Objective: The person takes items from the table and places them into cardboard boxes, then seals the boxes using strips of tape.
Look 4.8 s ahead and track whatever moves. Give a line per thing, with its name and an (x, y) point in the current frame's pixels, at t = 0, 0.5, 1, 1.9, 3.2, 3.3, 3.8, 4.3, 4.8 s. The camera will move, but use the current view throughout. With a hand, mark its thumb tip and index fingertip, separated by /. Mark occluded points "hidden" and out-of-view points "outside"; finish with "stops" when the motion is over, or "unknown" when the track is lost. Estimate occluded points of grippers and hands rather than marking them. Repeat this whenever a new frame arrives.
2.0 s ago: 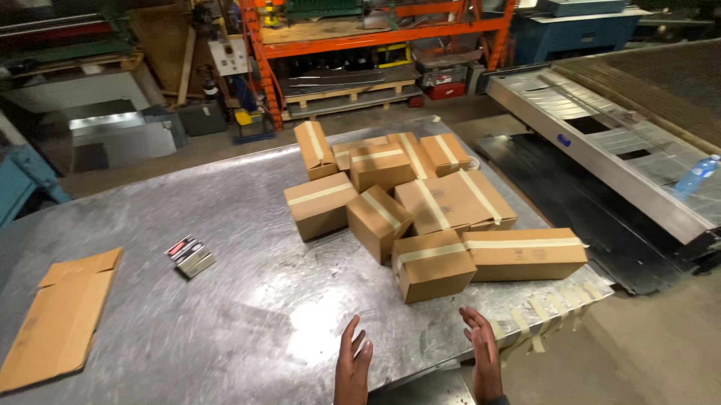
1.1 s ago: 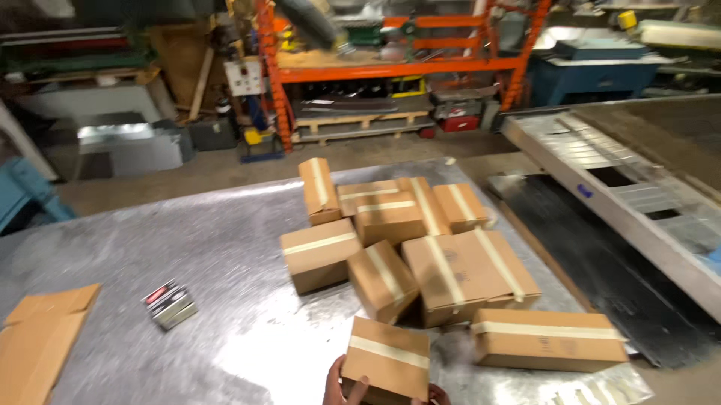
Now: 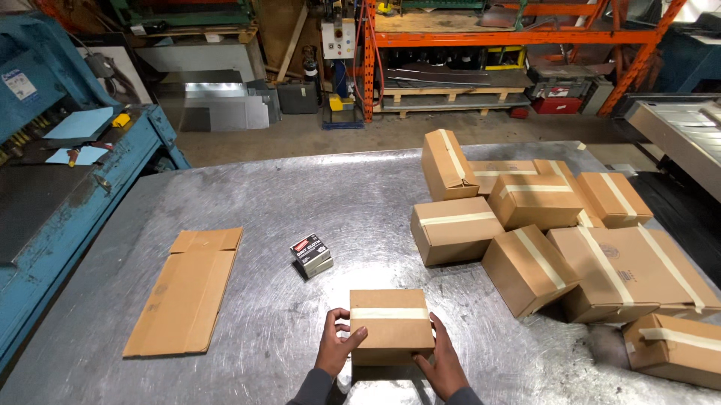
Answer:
long strip of masking tape: (389, 314) (385, 323) (386, 328) (359, 335) (420, 304) (444, 293) (465, 309) (510, 344) (510, 360)
left hand: (363, 329)/(349, 315) (362, 333)/(342, 332) (360, 344)/(342, 340) (332, 345)/(331, 352) (390, 361)/(379, 326) (398, 377)/(390, 344) (373, 373)/(378, 351) (388, 368)/(386, 348) (402, 370)/(419, 327)
right hand: (415, 355)/(432, 314) (403, 359)/(419, 311) (410, 359)/(419, 325) (362, 377)/(367, 321) (435, 296)/(434, 296) (456, 287)/(455, 290) (499, 300)/(497, 302) (549, 344)/(552, 345) (560, 367)/(560, 371)

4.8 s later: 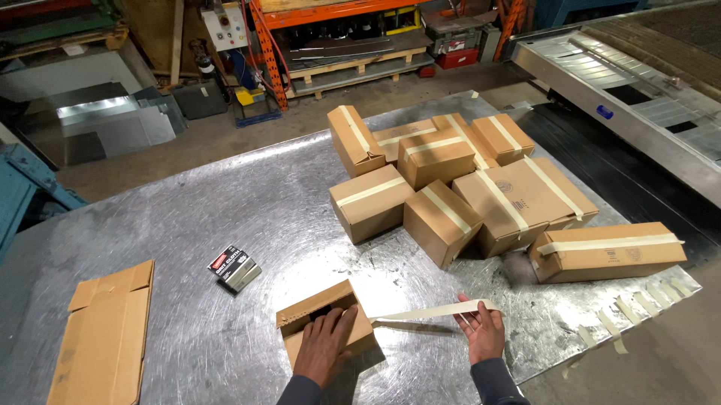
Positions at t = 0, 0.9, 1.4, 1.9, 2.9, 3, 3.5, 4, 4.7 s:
small brown cardboard box: (327, 326) (331, 333) (323, 339) (273, 345) (254, 352) (253, 353) (252, 353) (251, 352) (257, 350)
long strip of masking tape: (437, 312) (446, 322) (448, 315) (393, 303) (382, 309) (380, 311) (376, 312) (374, 304) (382, 306)
left hand: (348, 352)/(353, 307) (348, 368)/(356, 325) (330, 374)/(334, 326) (252, 369)/(252, 345) (306, 336)/(304, 337) (306, 335)/(301, 342) (307, 335)/(303, 343) (306, 336)/(306, 343) (315, 335)/(317, 339)
right hand: (480, 302)/(482, 306) (500, 305)/(502, 313) (498, 302)/(496, 301) (447, 280)/(440, 278) (441, 282)/(442, 289) (440, 282)/(440, 287) (434, 280)/(434, 288) (432, 273)/(427, 275) (432, 272)/(429, 273)

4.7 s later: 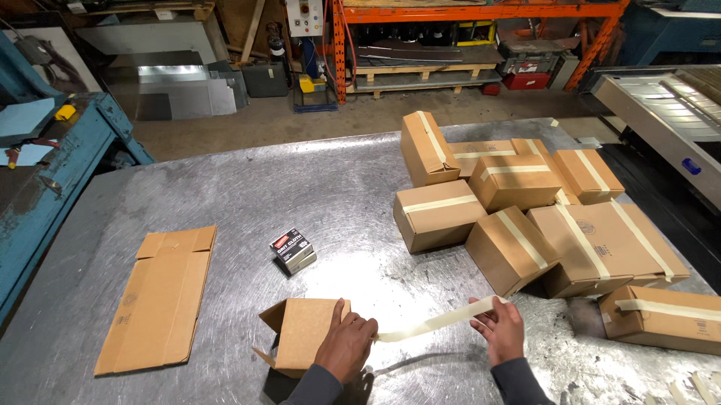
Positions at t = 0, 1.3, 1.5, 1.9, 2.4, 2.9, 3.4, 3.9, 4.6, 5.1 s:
long strip of masking tape: (439, 322) (384, 339) (384, 341) (405, 338) (446, 378) (461, 404) outside outside outside outside
short strip of masking tape: hidden hidden hidden hidden (405, 363) (393, 363) (381, 362) (414, 386) stops
left hand: (368, 336)/(370, 340) (380, 337)/(366, 342) (380, 340)/(369, 343) (379, 331)/(372, 341) (394, 373)/(393, 356) (420, 387)/(412, 393) (404, 384)/(435, 372) outside outside outside
right hand: (497, 299)/(492, 300) (382, 336)/(380, 340) (382, 335)/(380, 344) (419, 334)/(406, 336) (462, 376)/(450, 371) (480, 397)/(466, 399) outside outside outside outside

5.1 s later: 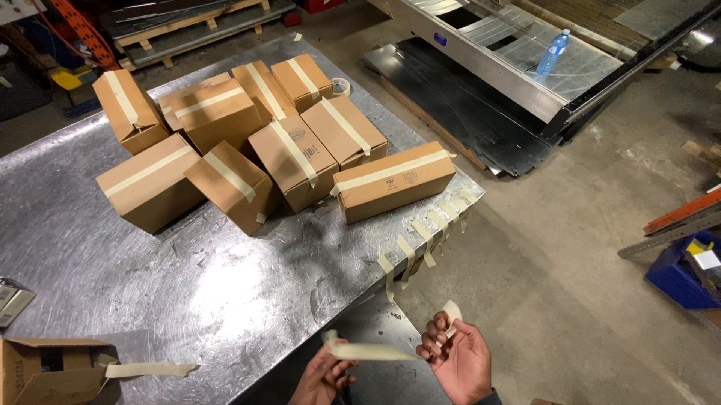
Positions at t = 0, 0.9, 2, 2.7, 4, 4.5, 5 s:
long strip of masking tape: (383, 352) (392, 322) (384, 310) (377, 300) (366, 282) stops
left hand: (335, 356)/(345, 340) (392, 305)/(391, 306) (371, 283)/(373, 277) (367, 276)/(367, 257) unknown
right hand: (454, 323)/(446, 327) (392, 333)/(388, 326) (388, 334)/(386, 338) (375, 328)/(375, 334) unknown

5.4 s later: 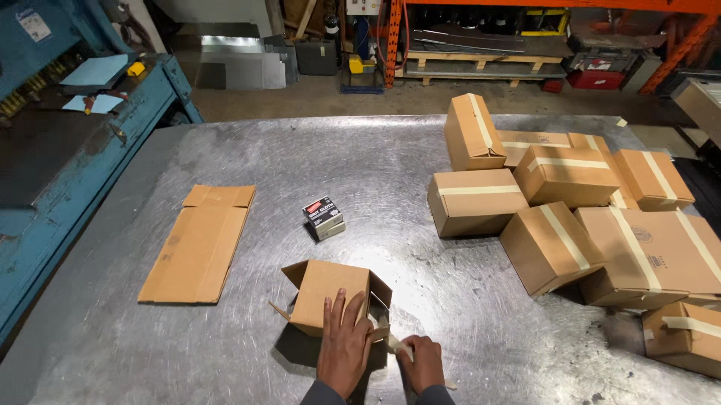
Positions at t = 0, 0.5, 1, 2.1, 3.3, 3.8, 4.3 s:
small brown cardboard box: (335, 299) (330, 295) (317, 300) stops
short strip of masking tape: (403, 350) (408, 355) outside outside outside outside outside
left hand: (373, 330)/(370, 333) (368, 330)/(372, 324) outside outside outside unknown
right hand: (399, 348)/(402, 345) (419, 376)/(422, 378) outside outside outside/(621, 375) outside outside

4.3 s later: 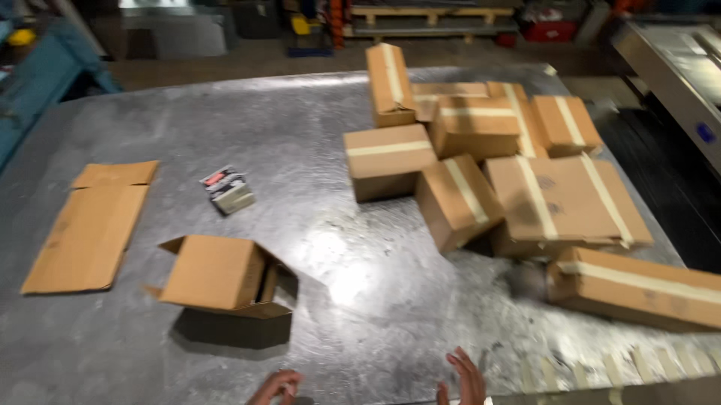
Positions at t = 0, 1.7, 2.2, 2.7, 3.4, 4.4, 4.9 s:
small brown cardboard box: (223, 276) (242, 297) (250, 297) (268, 291) (331, 294) (352, 295) (354, 299)
blue jar with white lid: hidden hidden hidden (159, 321) (191, 228) (261, 187) (261, 187)
right hand: (443, 378)/(448, 356) (247, 277)/(258, 266) (261, 281)/(278, 275) (296, 269)/(296, 266) (372, 287)/(368, 287) (397, 287)/(392, 285) (401, 280)/(396, 282)

